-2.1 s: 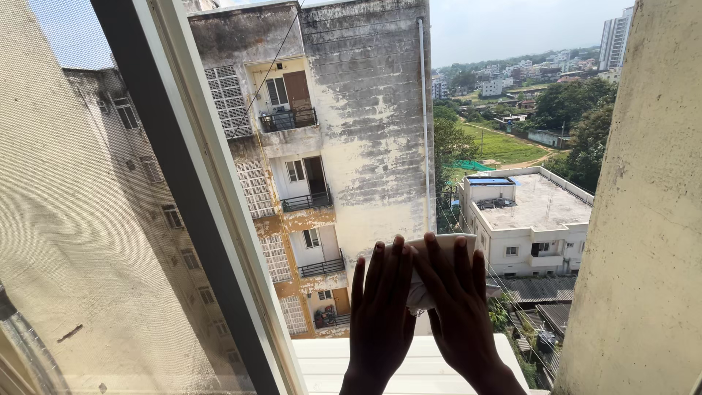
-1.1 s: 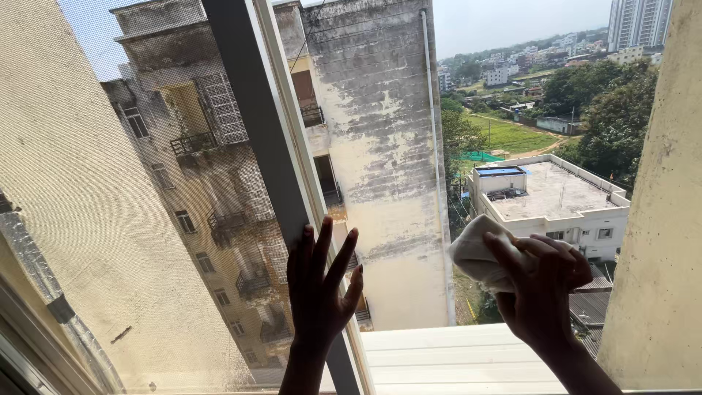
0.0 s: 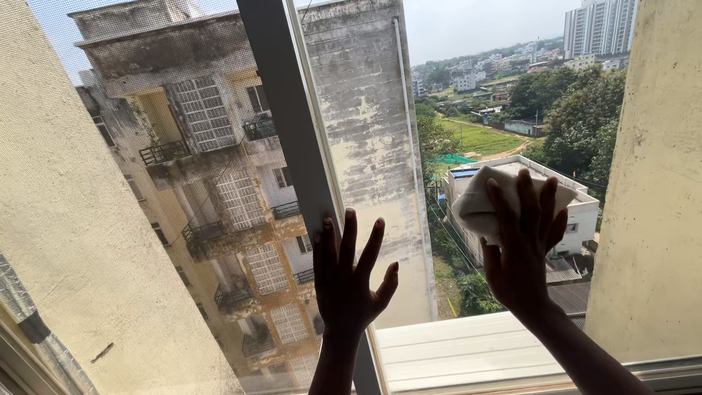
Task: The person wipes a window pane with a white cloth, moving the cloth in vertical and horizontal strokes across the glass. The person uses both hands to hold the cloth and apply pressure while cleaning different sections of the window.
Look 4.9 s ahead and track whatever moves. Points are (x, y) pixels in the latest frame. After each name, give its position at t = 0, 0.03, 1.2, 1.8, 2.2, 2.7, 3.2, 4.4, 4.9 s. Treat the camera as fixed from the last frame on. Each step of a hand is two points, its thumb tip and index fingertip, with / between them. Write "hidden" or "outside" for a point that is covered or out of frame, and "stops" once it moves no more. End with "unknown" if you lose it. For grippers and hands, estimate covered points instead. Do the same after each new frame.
white cloth: (507, 202) (500, 204) (453, 224) (404, 228) (428, 214) (409, 231) (425, 247) (396, 250) (399, 302)
left hand: (393, 261)/(378, 222) (394, 261)/(379, 222) (392, 260)/(361, 218) (396, 272)/(357, 228) (387, 281)/(370, 240) (381, 287)/(366, 244) (379, 287)/(365, 245) stops
right hand: (479, 230)/(492, 191) (470, 235)/(483, 193) (437, 256)/(424, 218) (386, 261)/(373, 214) (421, 239)/(399, 203) (409, 254)/(380, 226) (420, 269)/(398, 238) (390, 275)/(366, 245) (404, 323)/(375, 305)

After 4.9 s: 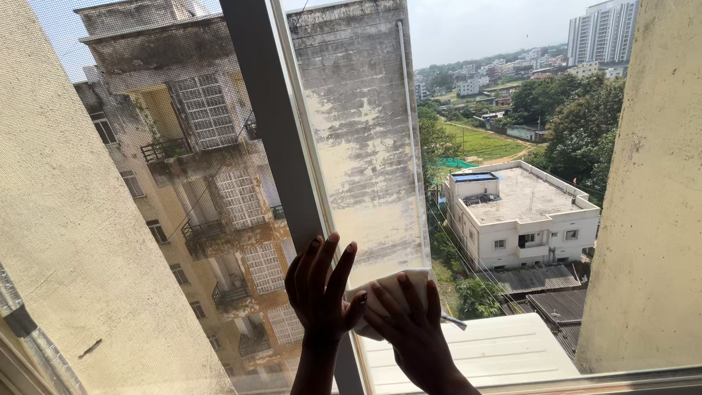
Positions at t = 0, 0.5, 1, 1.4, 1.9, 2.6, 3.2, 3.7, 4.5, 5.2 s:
white cloth: (388, 302) (425, 311) (441, 340) (417, 349) (458, 350) (500, 347) (499, 356) (518, 325) (566, 321) (626, 296)
left hand: (362, 288)/(351, 244) (366, 285)/(356, 242) (370, 283)/(359, 243) (370, 279)/(359, 242) (367, 277)/(360, 244) (361, 274)/(359, 249) (361, 278)/(356, 253) (354, 279)/(343, 253) (488, 344)/(461, 291) (521, 338)/(462, 276)
right hand: (394, 323)/(364, 304) (413, 331)/(397, 306) (435, 358)/(415, 341) (408, 364)/(389, 349) (456, 369)/(436, 350) (501, 365)/(477, 348) (480, 387)/(476, 357) (507, 343)/(493, 319) (558, 342)/(541, 317) (607, 322)/(602, 291)

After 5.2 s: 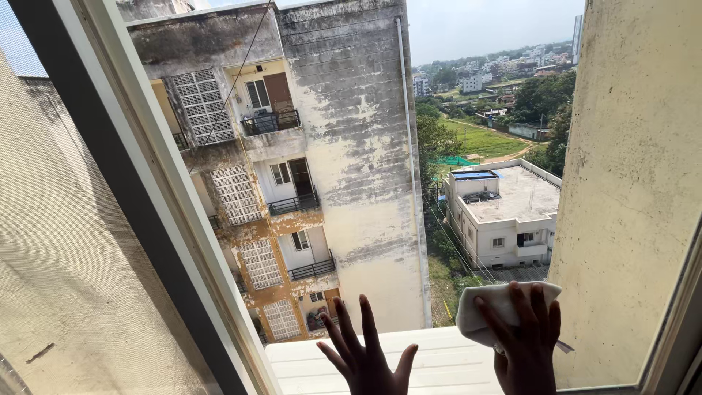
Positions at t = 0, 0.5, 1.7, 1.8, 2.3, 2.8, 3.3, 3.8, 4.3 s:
white cloth: (505, 312) (570, 311) (594, 295) (602, 290) (634, 247) (607, 224) (671, 140) (659, 152) (574, 179)
left hand: (416, 346)/(360, 289) (447, 332)/(375, 262) (448, 297)/(372, 229) (450, 300)/(371, 229) stops
right hand: (492, 334)/(480, 307) (566, 334)/(550, 297) (594, 323)/(570, 287) (602, 319)/(577, 283) (621, 273)/(617, 230) (597, 255)/(580, 214) (633, 168)/(674, 116) (623, 173)/(630, 126) (574, 212)/(549, 172)

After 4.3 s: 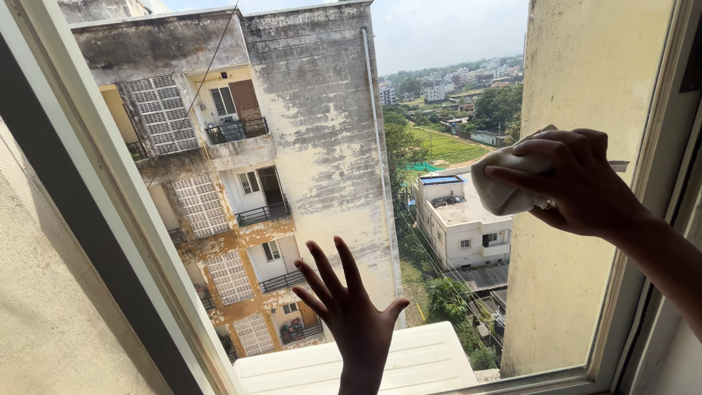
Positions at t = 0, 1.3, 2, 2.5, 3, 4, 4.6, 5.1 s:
white cloth: (518, 176) (481, 173) (457, 127) (434, 125) (397, 90) (369, 59) (352, 115) (371, 115)
left hand: (412, 299)/(336, 236) (348, 272)/(310, 220) (225, 211)/(227, 165) (218, 200)/(223, 156) (224, 177)/(209, 108) (232, 166)/(204, 99) stops
right hand: (519, 206)/(495, 170) (486, 208)/(454, 177) (466, 159)/(430, 128) (429, 164)/(405, 111) (375, 143)/(364, 75) (352, 100)/(359, 41) (334, 160)/(318, 110) (383, 155)/(338, 119)

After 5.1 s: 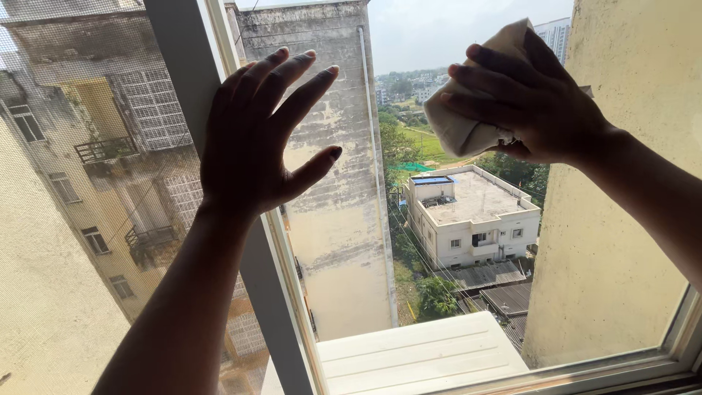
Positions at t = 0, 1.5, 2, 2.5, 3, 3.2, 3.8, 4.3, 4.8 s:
white cloth: (479, 93) (392, 92) (386, 90) (388, 91) (365, 49) (354, 82) (363, 81) (376, 135) (368, 189)
left hand: (340, 145)/(329, 70) (319, 146)/(300, 85) (322, 146)/(301, 84) (318, 138)/(294, 82) (321, 142)/(291, 75) (319, 141)/(289, 73) (324, 141)/(297, 73) (324, 144)/(299, 84) (324, 142)/(303, 102)
right hand: (478, 140)/(448, 97) (378, 156)/(358, 87) (364, 154)/(351, 79) (360, 152)/(350, 76) (343, 111)/(340, 28) (343, 144)/(311, 72) (336, 139)/(323, 72) (363, 192)/(334, 141) (364, 234)/(330, 195)

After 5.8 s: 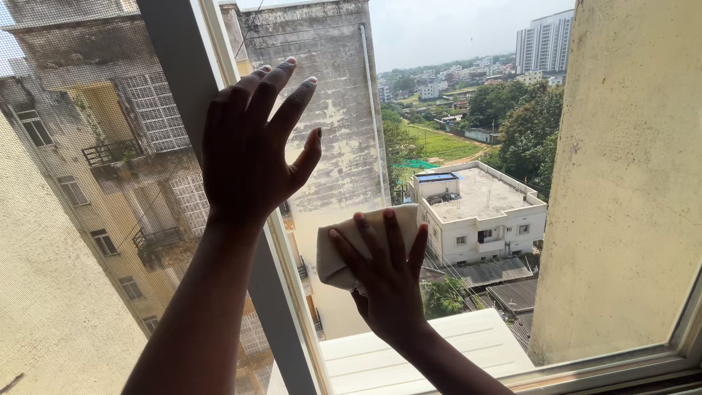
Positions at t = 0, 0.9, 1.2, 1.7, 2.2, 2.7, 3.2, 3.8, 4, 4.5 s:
white cloth: (364, 246) (410, 259) (464, 219) (497, 189) (446, 246) (487, 270) (499, 268) (513, 236) (531, 246) (532, 220)
left hand: (316, 126)/(303, 81) (339, 188)/(336, 96) (339, 189)/(337, 98) (340, 189)/(336, 96) (341, 189)/(335, 97) (340, 188)/(334, 96) (339, 187)/(331, 96) (341, 188)/(332, 98) (340, 189)/(332, 97) (337, 190)/(326, 101)
right hand: (344, 276)/(332, 238) (399, 295)/(383, 253) (417, 239)/(453, 198) (446, 205)/(488, 163) (435, 284)/(420, 238) (474, 298)/(465, 262) (487, 297)/(478, 263) (483, 272)/(494, 228) (528, 282)/(499, 242) (505, 262)/(507, 213)

